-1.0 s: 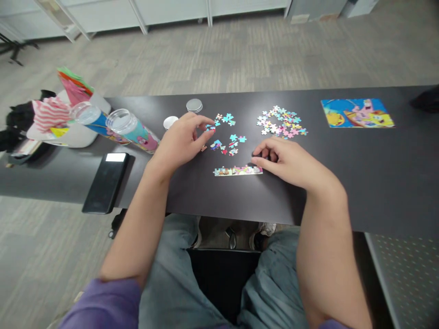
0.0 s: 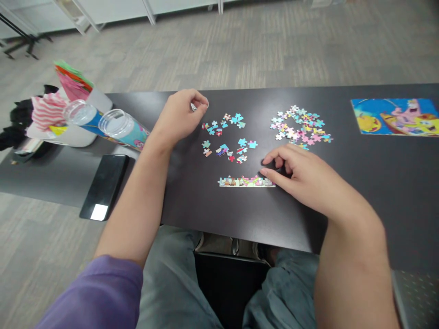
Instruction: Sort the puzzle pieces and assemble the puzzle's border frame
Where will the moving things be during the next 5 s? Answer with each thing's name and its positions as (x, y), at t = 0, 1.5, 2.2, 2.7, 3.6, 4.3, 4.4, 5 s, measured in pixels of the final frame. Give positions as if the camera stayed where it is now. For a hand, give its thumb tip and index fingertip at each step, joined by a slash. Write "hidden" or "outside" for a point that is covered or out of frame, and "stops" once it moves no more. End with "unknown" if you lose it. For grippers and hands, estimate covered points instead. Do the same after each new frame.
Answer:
left hand: (204, 109)/(206, 109) (218, 116)/(222, 111) (224, 122)/(220, 122) (222, 128)/(225, 121) (238, 91)/(228, 107) (225, 137)/(223, 132) (228, 153)/(232, 146) (231, 158)/(231, 156)

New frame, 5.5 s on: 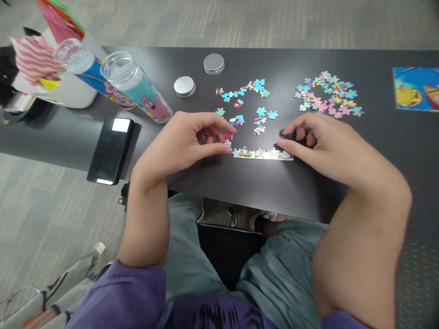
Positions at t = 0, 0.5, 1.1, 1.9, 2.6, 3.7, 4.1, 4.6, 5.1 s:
red and teal edge puzzle piece: (228, 139) (230, 151) stops
left hand: (234, 153)/(236, 141) (239, 158)/(239, 151) (231, 148)/(237, 140) (204, 120)/(214, 111) (207, 117)/(210, 100) (208, 125)/(216, 121) (211, 125)/(218, 123) (226, 133)/(231, 128) (240, 132)/(241, 127)
right hand: (277, 143)/(283, 140) (281, 142)/(283, 138) (279, 142)/(282, 139) (275, 141)/(285, 139) (276, 140)/(284, 139) (274, 139)/(291, 135) (349, 128)/(361, 129) (333, 139)/(324, 119) (328, 139)/(323, 113)

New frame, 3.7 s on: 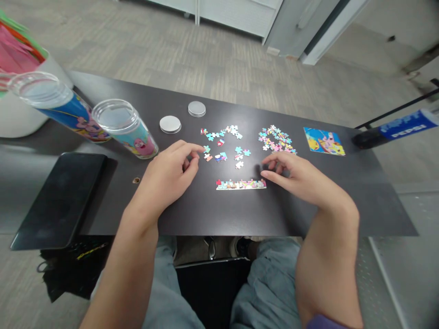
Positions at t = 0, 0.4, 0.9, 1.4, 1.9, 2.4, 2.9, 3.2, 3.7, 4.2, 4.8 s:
left hand: (198, 161)/(203, 157) (201, 162)/(206, 159) (216, 170)/(217, 163) (228, 169)/(225, 162) stops
right hand: (254, 174)/(263, 169) (294, 164)/(299, 164) (286, 170)/(278, 155) (284, 170)/(277, 151) (273, 171)/(266, 157) (268, 168)/(267, 149) (269, 165)/(264, 149) (269, 167)/(266, 149) (267, 166)/(266, 147) (272, 164)/(274, 143) (281, 155)/(280, 140)

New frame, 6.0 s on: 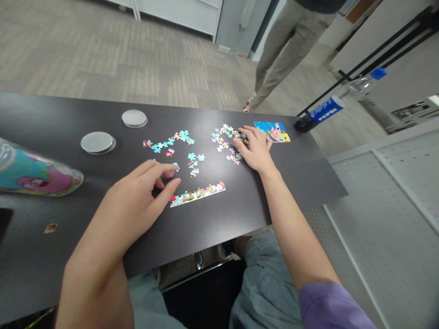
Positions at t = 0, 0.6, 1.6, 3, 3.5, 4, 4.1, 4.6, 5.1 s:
dark blue corner puzzle piece: hidden hidden (170, 171) (172, 170) (163, 182) (150, 207) (150, 208) (162, 203) (166, 203)
left hand: (175, 180)/(177, 175) (175, 180)/(176, 175) (161, 175)/(172, 168) (167, 178)/(171, 171) (160, 187)/(168, 183) (151, 200)/(147, 199) (150, 214)/(155, 199) (168, 205)/(160, 202) (174, 204)/(166, 201)
right hand: (233, 140)/(235, 131) (235, 143)/(236, 133) (241, 140)/(240, 137) (195, 140)/(189, 135) (194, 142)/(194, 137) (217, 160)/(215, 157) (217, 159)/(214, 156) (211, 160)/(208, 158) (203, 159)/(203, 162)

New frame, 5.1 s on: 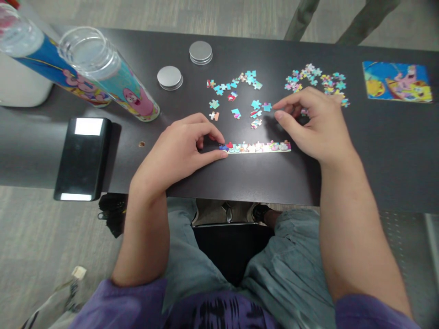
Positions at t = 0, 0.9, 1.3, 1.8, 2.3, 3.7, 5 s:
red, white and blue edge puzzle piece: (233, 96) (233, 96) (233, 96) (228, 92) (225, 101) (222, 137) (222, 138)
left hand: (232, 151)/(222, 148) (214, 131)/(218, 118) (214, 120)/(216, 112) (223, 100)/(228, 95) (222, 105)/(226, 101) (217, 130)/(223, 128) (205, 94)/(205, 85)
right hand: (271, 108)/(266, 116) (273, 116)/(265, 118) (268, 117)/(264, 117) (266, 117)/(266, 118) (268, 118)/(263, 119) (270, 122)/(264, 120) (272, 116)/(262, 122)

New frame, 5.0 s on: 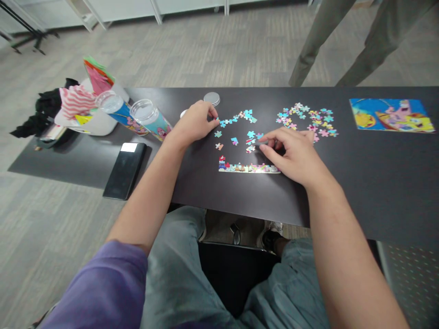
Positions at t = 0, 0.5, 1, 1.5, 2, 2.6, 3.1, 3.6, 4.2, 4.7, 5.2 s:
red and green edge puzzle piece: (217, 120) hidden hidden hidden (219, 146) (224, 152) stops
peach puzzle piece: (219, 146) (219, 146) (232, 131) stops
light blue and purple puzzle piece: (235, 141) (235, 141) (235, 141) (240, 131) stops
left hand: (215, 125)/(214, 120) (213, 145)/(219, 146) (216, 141)/(232, 133) (221, 140)/(237, 131) (219, 146)/(224, 143) (223, 150)/(227, 150) (221, 154)/(226, 151) (213, 142)/(215, 136) (235, 117)/(234, 112) (239, 114)/(237, 111) (214, 134)/(207, 127)
right hand: (263, 144)/(256, 148) (262, 144)/(252, 147) (263, 144)/(255, 148) (258, 151)/(248, 154) (262, 149)/(251, 143) (262, 149)/(248, 145) (262, 149)/(252, 144) (266, 146)/(258, 143) (263, 147)/(254, 146) stops

